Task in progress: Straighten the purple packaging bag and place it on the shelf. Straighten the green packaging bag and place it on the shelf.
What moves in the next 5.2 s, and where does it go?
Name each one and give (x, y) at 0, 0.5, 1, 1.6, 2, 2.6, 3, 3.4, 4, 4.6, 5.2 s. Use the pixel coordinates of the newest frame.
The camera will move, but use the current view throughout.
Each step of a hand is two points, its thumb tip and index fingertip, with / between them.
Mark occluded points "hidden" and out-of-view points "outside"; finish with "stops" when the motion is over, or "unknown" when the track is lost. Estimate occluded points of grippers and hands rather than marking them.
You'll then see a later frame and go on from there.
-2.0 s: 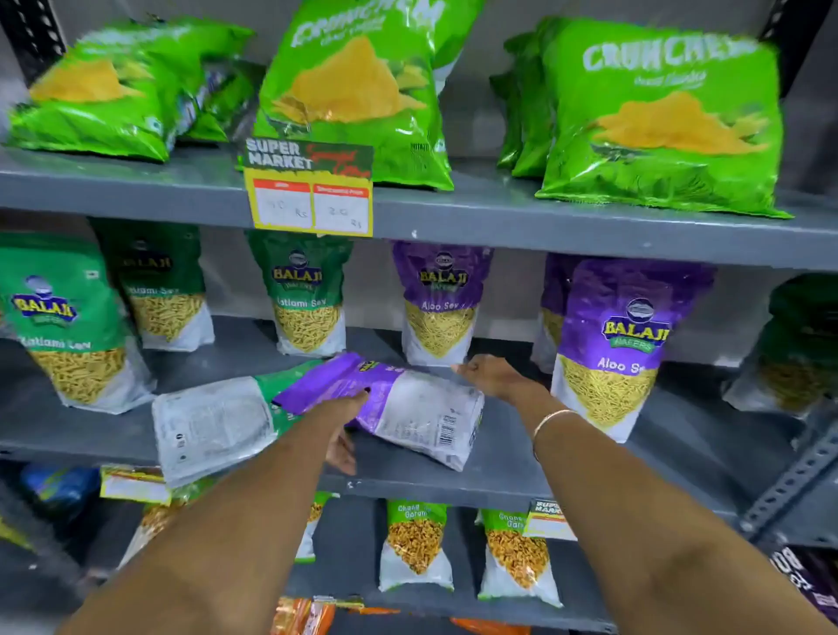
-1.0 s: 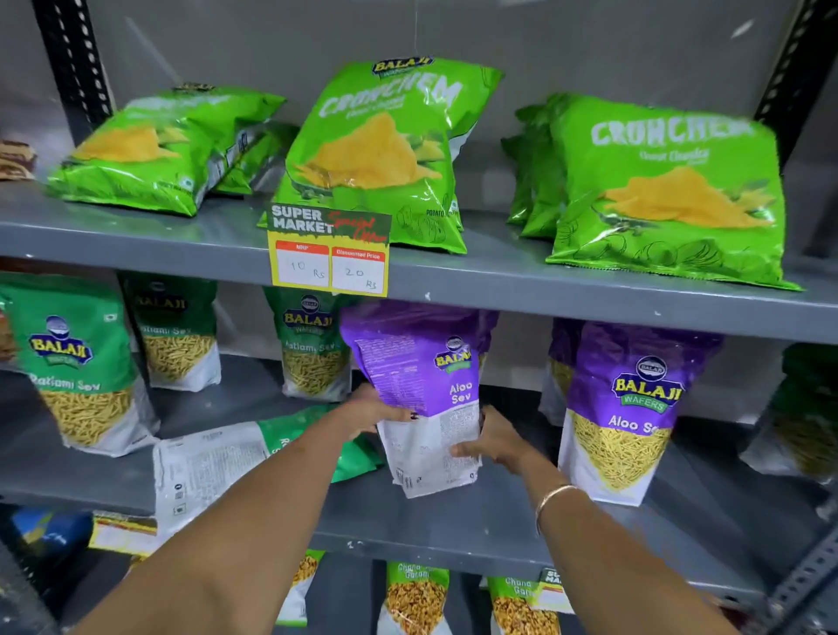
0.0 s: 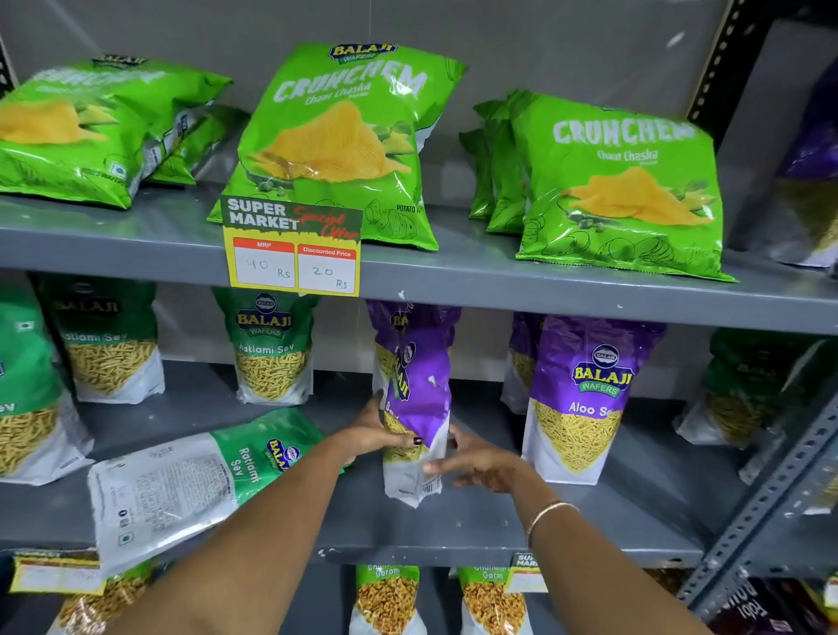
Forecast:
green Ratlami Sev pouch: (207, 481) (207, 481) (207, 481) (145, 488) (99, 485) (176, 381) (185, 390) (205, 395) (242, 383) stops
left hand: (415, 449)/(387, 395) (394, 444)/(373, 415) (399, 440)/(369, 419) (181, 438)/(181, 443) (150, 473)/(143, 476) (184, 446)/(189, 414) (159, 453)/(189, 421) (208, 447)/(214, 391) (216, 432)/(205, 404) (106, 474)/(85, 498) outside
right hand: (421, 473)/(425, 433) (441, 452)/(444, 419) (437, 441)/(435, 424) (273, 470)/(271, 505) (197, 471)/(218, 462) (227, 403)/(263, 378) (236, 397)/(271, 423) (205, 473)/(248, 421) (271, 443)/(295, 415) (226, 481)/(226, 493) outside/(38, 428)

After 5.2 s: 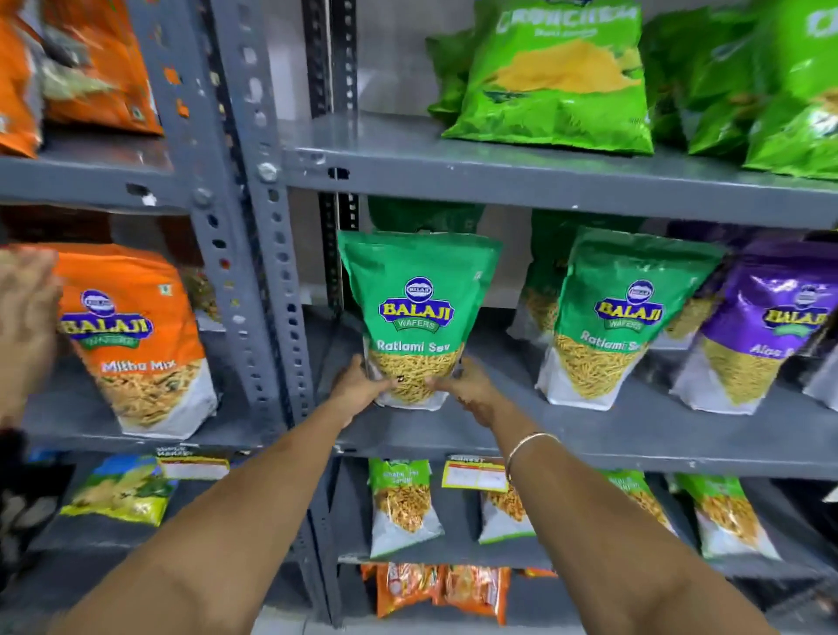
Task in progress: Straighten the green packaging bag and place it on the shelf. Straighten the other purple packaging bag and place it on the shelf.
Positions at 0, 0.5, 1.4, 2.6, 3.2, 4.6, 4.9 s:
purple Aloo Sev pouch: (759, 327) (759, 327) (759, 327) (759, 327) (759, 327) (816, 370) (827, 368)
green Ratlami Sev pouch: (615, 321) (615, 321) (615, 321) (626, 357) (607, 358) stops
green Ratlami Sev pouch: (416, 321) (420, 343) (393, 349) stops
left hand: (396, 386)/(370, 371) (394, 405)/(366, 391) (546, 405)/(525, 400) (611, 417)/(566, 385) (722, 409)/(688, 400) (779, 430)/(725, 409) (792, 461)/(756, 469)
right hand: (425, 383)/(436, 361) (427, 405)/(448, 384) (603, 388)/(641, 372) (639, 412)/(633, 380) (759, 395)/(778, 379) (809, 433)/(783, 398) outside/(825, 387)

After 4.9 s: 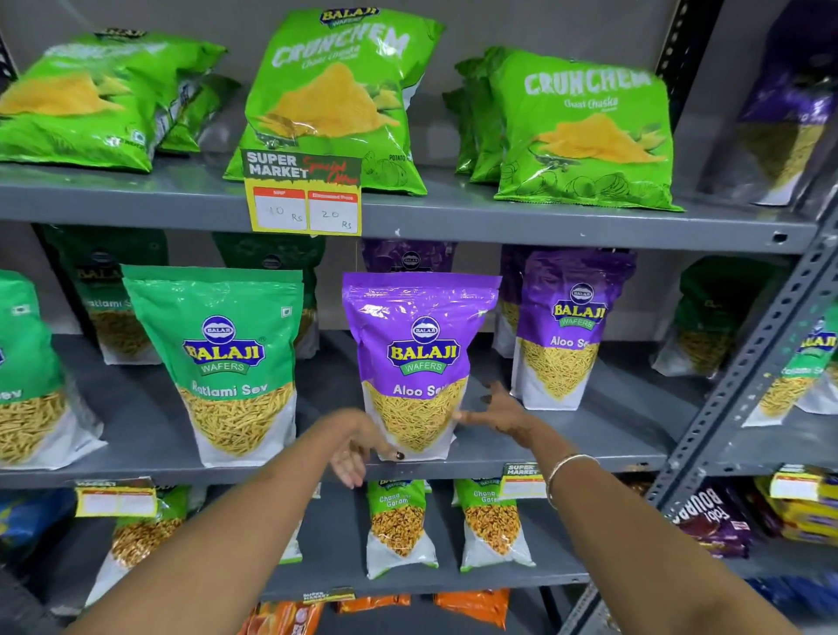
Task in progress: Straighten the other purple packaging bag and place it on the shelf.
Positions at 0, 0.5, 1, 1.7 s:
purple Aloo Sev pouch: (566, 329) (564, 331) (580, 349) (591, 365)
left hand: (399, 458)/(375, 469) (544, 378)/(513, 374) (558, 405)/(547, 391) (571, 426)/(547, 413)
right hand: (454, 415)/(482, 385) (560, 377)/(576, 368) (584, 405)/(589, 386) (595, 416)/(605, 391)

